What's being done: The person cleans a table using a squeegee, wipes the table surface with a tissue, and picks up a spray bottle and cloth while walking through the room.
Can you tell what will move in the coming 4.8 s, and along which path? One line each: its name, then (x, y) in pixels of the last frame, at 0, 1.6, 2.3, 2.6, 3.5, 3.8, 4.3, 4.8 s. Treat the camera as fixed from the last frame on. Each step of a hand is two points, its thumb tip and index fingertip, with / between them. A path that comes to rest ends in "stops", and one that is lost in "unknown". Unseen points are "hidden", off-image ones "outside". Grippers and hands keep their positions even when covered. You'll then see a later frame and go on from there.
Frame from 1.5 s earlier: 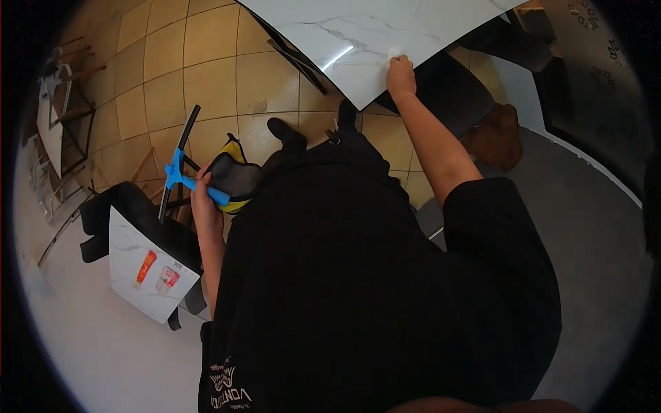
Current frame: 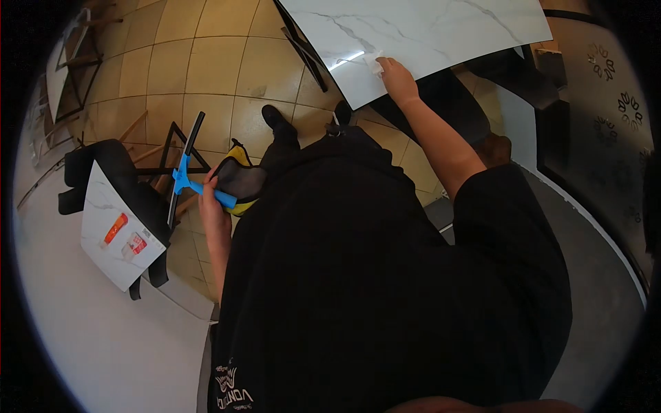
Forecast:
blue squeegee: (183, 178) (173, 166) (174, 169) (173, 171) (183, 142) (183, 148) (183, 175) (188, 178)
yellow and gray cloth: (240, 181) (224, 169) (223, 173) (222, 172) (237, 157) (242, 163) (243, 178) (248, 180)
crumpled white tissue: (374, 62) (348, 66) (307, 66) (283, 95) (401, 80) (424, 69) (424, 50) (420, 50)
left hand: (213, 180)/(220, 166) (201, 169)/(207, 156) (201, 173)/(208, 161) (200, 173)/(207, 160) (214, 148)/(224, 135) (214, 157)/(225, 143) (214, 181)/(223, 165) (220, 179)/(229, 164)
right hand: (384, 73)/(381, 65) (355, 71)/(352, 72) (317, 67)/(314, 68) (293, 93)/(287, 89) (407, 84)/(402, 82) (426, 73)/(420, 72) (426, 57)/(425, 54) (427, 54)/(428, 48)

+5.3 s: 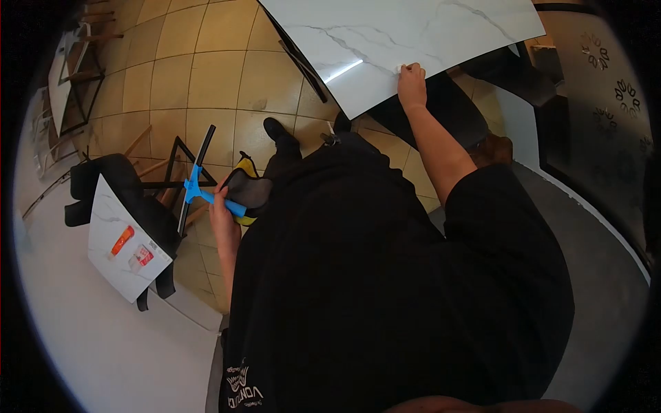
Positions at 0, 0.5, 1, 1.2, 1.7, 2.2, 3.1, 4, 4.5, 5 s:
blue squeegee: (193, 187) (189, 201) (184, 186) (182, 179) (183, 155) (194, 161) (190, 216) (182, 223) (183, 226) (191, 229)
yellow and gray cloth: (247, 190) (239, 200) (228, 194) (227, 188) (224, 174) (243, 172) (241, 208) (232, 219) (233, 218) (241, 218)
crumpled white tissue: (401, 69) (377, 80) (284, 105) (279, 123) (426, 106) (420, 104) (418, 45) (352, 75) (325, 88) (307, 92)
left hand: (223, 190)/(230, 178) (217, 202)/(223, 189) (209, 192)/(215, 181) (206, 186)/(213, 176) (205, 167)/(214, 158) (221, 167)/(231, 157) (218, 214)/(225, 201) (210, 224)/(217, 209) (212, 226)/(218, 211) unknown
right hand: (403, 74)/(405, 68) (379, 84)/(375, 80) (290, 104)/(288, 104) (288, 124)/(282, 121) (426, 111)/(432, 104) (418, 109)/(419, 100) (417, 52)/(415, 46) (361, 75)/(357, 69) (337, 83)/(331, 78) (317, 86)/(312, 81)

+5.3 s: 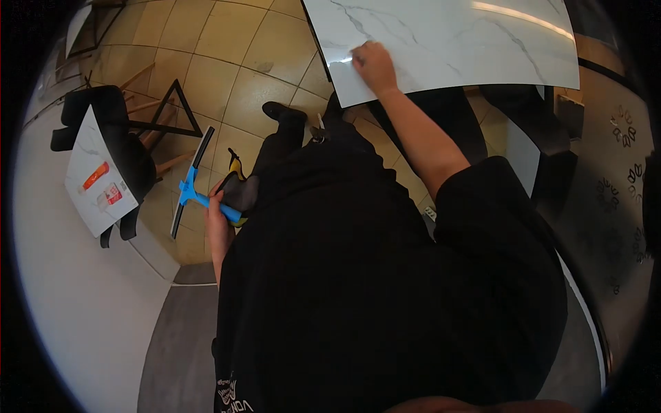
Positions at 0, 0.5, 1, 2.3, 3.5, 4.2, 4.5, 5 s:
blue squeegee: (188, 190) (201, 193) (216, 199) (210, 168) (256, 273) (241, 247) (252, 261) (285, 266)
yellow and gray cloth: (239, 191) (251, 190) (264, 192) (261, 178) (285, 256) (274, 230) (283, 240) (310, 240)
crumpled white tissue: (352, 57) (342, 46) (326, 25) (447, 53) (345, 83) (322, 82) (315, 30) outside
left hand: (219, 193)/(227, 179) (232, 195)/(239, 181) (247, 198)/(252, 185) (242, 175)/(250, 163) (271, 268)/(272, 257) (254, 236)/(259, 227) (269, 251)/(270, 241) (295, 253)/(300, 245)
right hand: (356, 59)/(356, 55) (349, 41)/(347, 38) (334, 25)/(330, 22) (440, 53)/(441, 49) (346, 89)/(346, 84) (329, 84)/(326, 80) (318, 34)/(313, 30) (344, 1)/outside

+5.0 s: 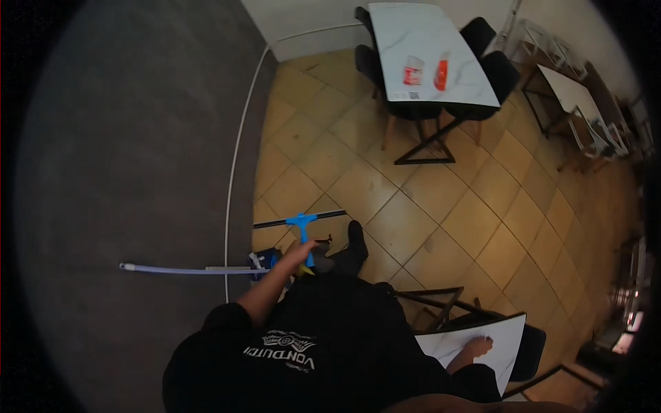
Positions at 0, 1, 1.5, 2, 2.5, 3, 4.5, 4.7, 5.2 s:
blue squeegee: (302, 222) (325, 181) (303, 193) (297, 252) (315, 329) (382, 339) (416, 255) (426, 247) (443, 216)
yellow and gray cloth: (319, 260) (347, 212) (341, 215) (341, 248) (340, 298) (382, 296) (376, 216) (394, 201) (402, 200)
crumpled white tissue: (487, 340) (454, 279) (432, 136) (421, 103) (331, 126) (303, 208) hidden hidden hidden
left hand: (312, 241)/(316, 246) (340, 194)/(344, 202) (325, 202)/(331, 205) (320, 247)/(327, 244) (321, 311)/(326, 302) (372, 316)/(377, 310) (408, 240)/(395, 229) (426, 232)/(402, 223) (436, 202)/(413, 203)
right hand: (485, 339)/(488, 337) (454, 279)/(453, 283) (433, 134)/(431, 129) (421, 99)/(421, 90) (333, 123)/(328, 120) (300, 211)/(300, 212) (353, 254)/(361, 256) (405, 228)/(415, 232) (423, 205)/(428, 202)

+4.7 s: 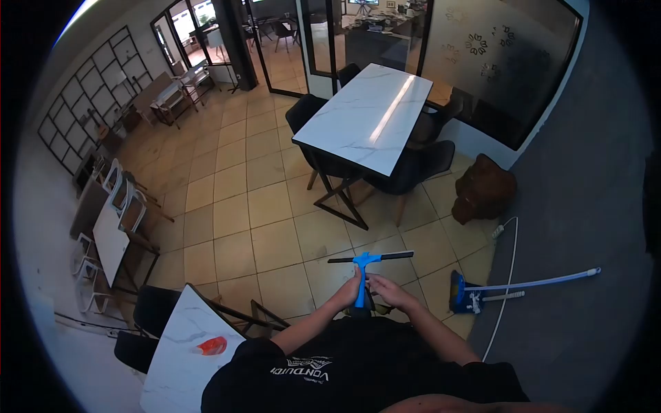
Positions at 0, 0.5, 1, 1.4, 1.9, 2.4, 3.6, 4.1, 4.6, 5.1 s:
blue squeegee: (365, 260) (336, 273) (357, 265) (346, 295) (307, 287) (271, 315) (285, 281) (246, 243) (298, 243) (313, 238)
yellow and gray cloth: (364, 309) (357, 306) (331, 318) (366, 327) (297, 298) (240, 304) (244, 256) (284, 292) (276, 365) outside
left hand: (358, 269)/(368, 290) (334, 286)/(348, 301) (314, 320)/(320, 314) (356, 332)/(355, 326) (312, 318)/(300, 304) (260, 333)/(249, 315) (254, 271)/(246, 265) (288, 299)/(285, 295) (249, 371)/(259, 367) outside
right hand: (372, 282)/(364, 277) (344, 291)/(337, 292) (366, 270)/(367, 279) (358, 290)/(364, 291) (323, 286)/(330, 281) (287, 322)/(294, 311) (297, 274)/(299, 267) (255, 240)/(260, 242) (306, 241)/(309, 239) (355, 240)/(352, 242)

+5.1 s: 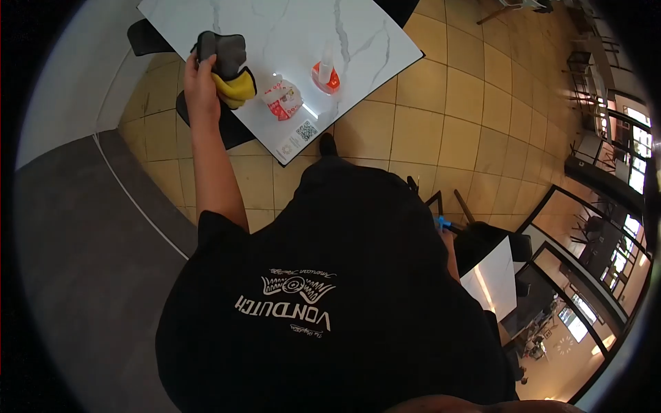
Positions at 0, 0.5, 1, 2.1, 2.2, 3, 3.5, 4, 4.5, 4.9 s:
blue squeegee: (442, 223) (473, 206) (468, 205) (470, 198) (464, 195) (481, 208) (454, 248) (508, 149) (499, 148) (531, 182)
yellow and gray cloth: (227, 67) (272, 158) (304, 110) (324, 190) (296, 174) (355, 110) (381, 82) (472, 50) (571, 69) hidden
left hand: (213, 61)/(213, 52) (281, 137)/(281, 136) (314, 119)/(307, 105) (304, 171)/(298, 162) (284, 169)/(275, 160) (371, 118)/(367, 104) (395, 97)/(394, 81) (477, 46)/(468, 45) (576, 60)/(569, 60) unknown
right hand: (421, 268)/(421, 260) (461, 212)/(460, 215) (462, 218)/(462, 219) (468, 209)/(465, 212) (465, 206)/(463, 209) (474, 216)/(472, 217) (459, 239)/(458, 239) (504, 148)/(501, 148) (496, 152)/(493, 157) (520, 185)/(522, 180)

